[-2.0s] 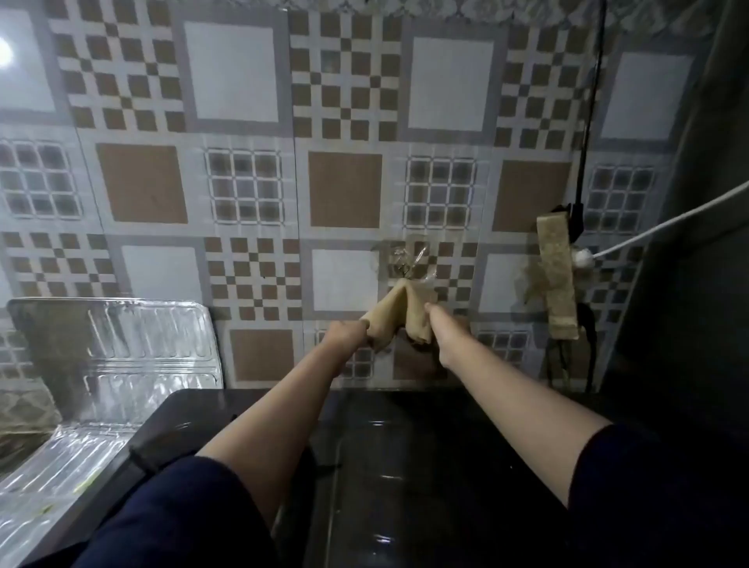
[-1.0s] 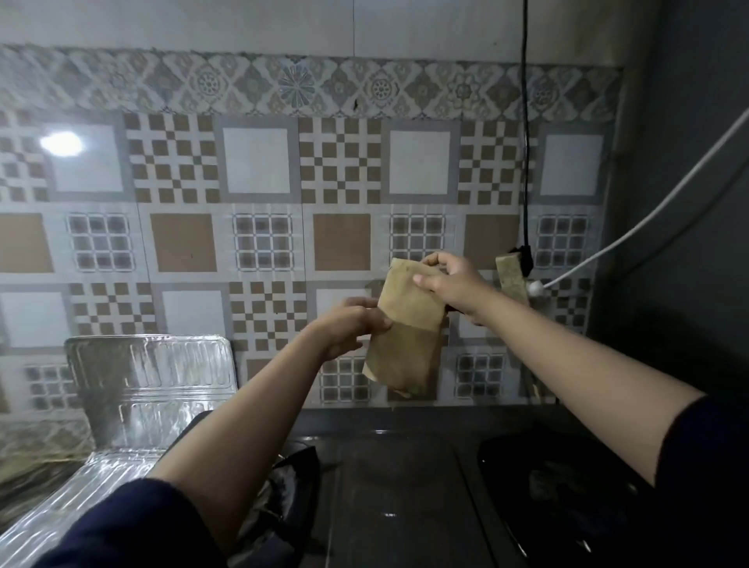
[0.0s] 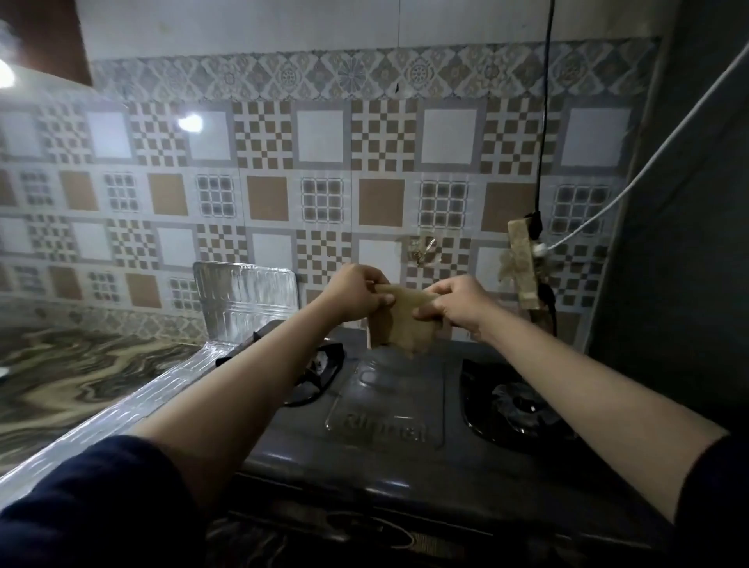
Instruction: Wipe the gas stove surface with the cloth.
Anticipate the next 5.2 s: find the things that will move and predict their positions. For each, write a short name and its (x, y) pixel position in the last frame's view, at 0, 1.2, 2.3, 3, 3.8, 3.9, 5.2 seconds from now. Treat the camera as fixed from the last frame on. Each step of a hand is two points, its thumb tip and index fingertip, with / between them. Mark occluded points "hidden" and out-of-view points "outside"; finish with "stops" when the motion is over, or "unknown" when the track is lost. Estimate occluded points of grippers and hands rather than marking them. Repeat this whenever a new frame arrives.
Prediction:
tan cleaning cloth: (404, 319) (203, 325) (181, 412) (211, 431) (286, 441) (301, 444) (388, 465)
left hand: (394, 293)/(391, 291) (180, 424)/(151, 389) (190, 434)/(161, 397) (190, 434)/(161, 398) (254, 422)/(221, 399) (263, 417)/(222, 400) (292, 412)/(238, 408)
right hand: (410, 313)/(413, 298) (213, 333)/(208, 336) (207, 414)/(200, 406) (241, 431)/(222, 429) (322, 435)/(266, 438) (338, 437)/(280, 441) (425, 452)/(369, 468)

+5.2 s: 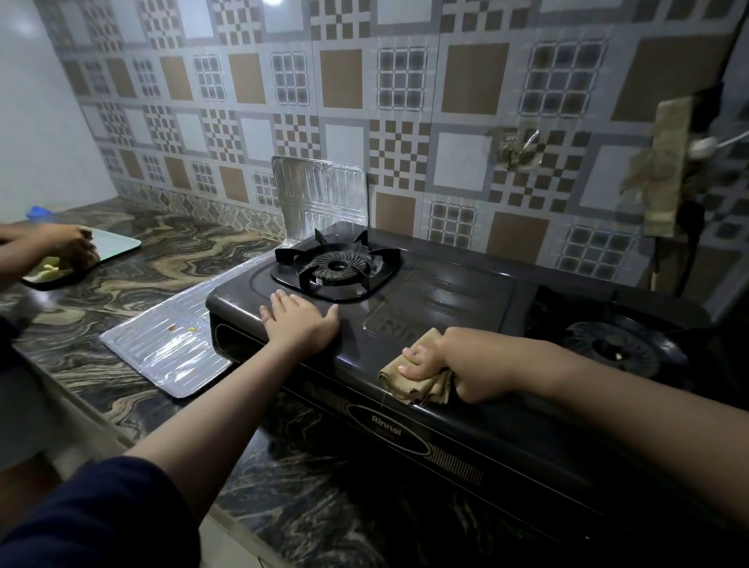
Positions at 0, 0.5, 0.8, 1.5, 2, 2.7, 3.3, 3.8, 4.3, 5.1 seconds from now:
tan cleaning cloth: (415, 375) (418, 283) (427, 223) (413, 261) (400, 277) (371, 316) (384, 342) (468, 265) (449, 260) (421, 303)
left hand: (335, 307)/(289, 295) (341, 311)/(288, 293) (340, 310)/(292, 292) (341, 308)/(292, 292) (340, 311)/(292, 293) (326, 318)/(295, 299) (327, 315)/(295, 298) (391, 327)/(389, 292) (415, 350)/(396, 286) (403, 375)/(394, 289)
right hand: (458, 372)/(395, 373) (426, 273)/(415, 279) (437, 231)/(438, 226) (413, 268)/(409, 247) (394, 287)/(397, 263) (383, 335)/(359, 302) (400, 360)/(363, 342) (465, 251)/(466, 266) (444, 266)/(449, 255) (414, 309)/(425, 287)

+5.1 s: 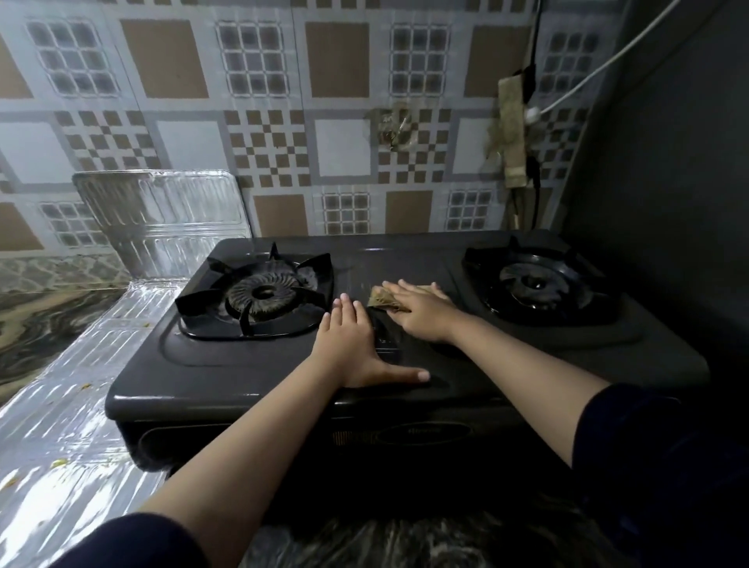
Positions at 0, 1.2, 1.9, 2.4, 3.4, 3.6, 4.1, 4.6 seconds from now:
tan cleaning cloth: (386, 300) (456, 354) (421, 226) (412, 253) (440, 319) (449, 334) (488, 356) (622, 311)
left hand: (425, 376)/(356, 295) (426, 379)/(356, 295) (417, 298)/(379, 270) (405, 297)/(377, 272) stops
right hand: (387, 308)/(380, 283) (474, 362)/(465, 358) (438, 236)/(422, 230) (428, 265)/(417, 238) (461, 337)/(436, 299) (472, 353)/(442, 311) (511, 353)/(486, 356) (624, 325)/(635, 312)

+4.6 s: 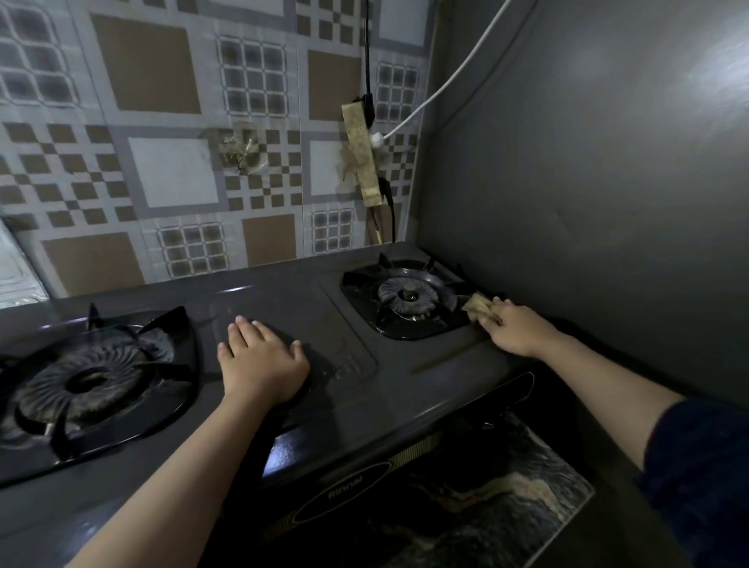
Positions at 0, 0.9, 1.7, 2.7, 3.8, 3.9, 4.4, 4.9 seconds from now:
tan cleaning cloth: (480, 308) (470, 325) (456, 342) (427, 357) (415, 368) (398, 379) (397, 375) (323, 325)
right hand: (484, 320)/(487, 306) (475, 332)/(479, 310) (448, 353)/(458, 326) (420, 374)/(427, 337) (407, 387)/(405, 350) (396, 400)/(387, 360) (407, 369)/(389, 363) (355, 333)/(313, 315)

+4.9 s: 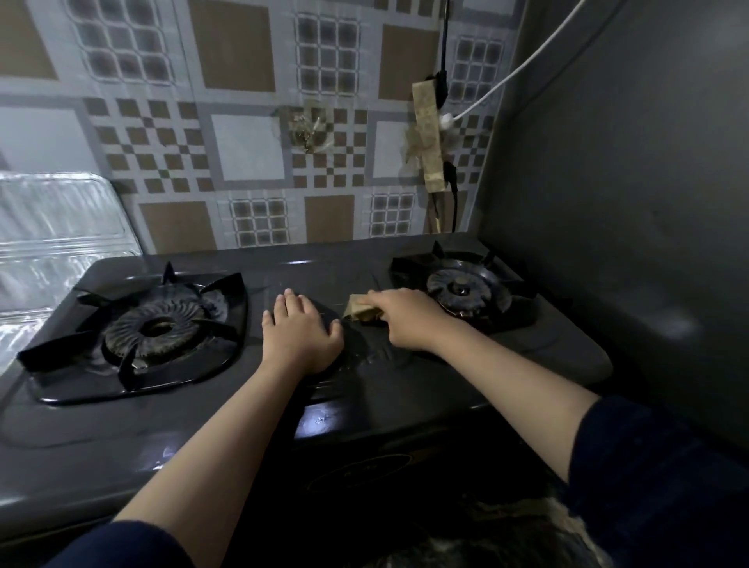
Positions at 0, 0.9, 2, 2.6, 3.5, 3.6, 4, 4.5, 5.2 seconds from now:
tan cleaning cloth: (363, 308) (454, 366) (216, 267) (303, 264) (378, 257) (380, 256) (385, 255) (423, 244) (402, 246)
left hand: (335, 319)/(298, 292) (336, 320)/(299, 293) (329, 292)/(262, 278) (331, 294)/(262, 279) (332, 296)/(261, 283) (333, 295)/(262, 282) (332, 296)/(261, 283) (317, 300)/(260, 281) (317, 298)/(261, 280)
right hand: (394, 320)/(355, 297) (476, 364)/(449, 370) (254, 259)/(208, 267) (336, 250)/(299, 265) (412, 242)/(379, 261) (412, 242)/(379, 261) (418, 235)/(388, 255) (455, 232)/(443, 237) (421, 237)/(398, 253)

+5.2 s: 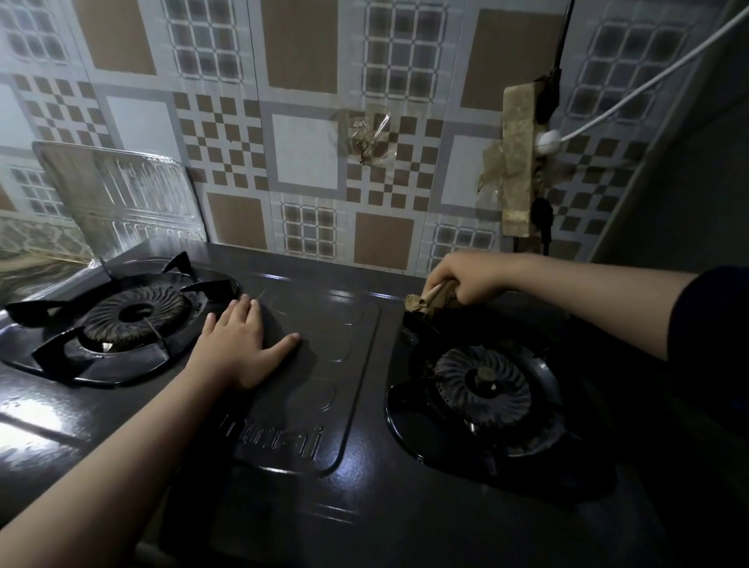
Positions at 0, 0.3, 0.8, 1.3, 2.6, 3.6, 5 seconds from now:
tan cleaning cloth: (432, 297) (454, 295) (468, 293) (477, 297) (588, 353) (636, 463) (551, 486)
right hand: (462, 293)/(426, 304) (481, 291)/(451, 307) (490, 294)/(463, 305) (509, 301)/(476, 308) (581, 338)/(581, 344) (632, 451)/(624, 454) (545, 460)/(546, 478)

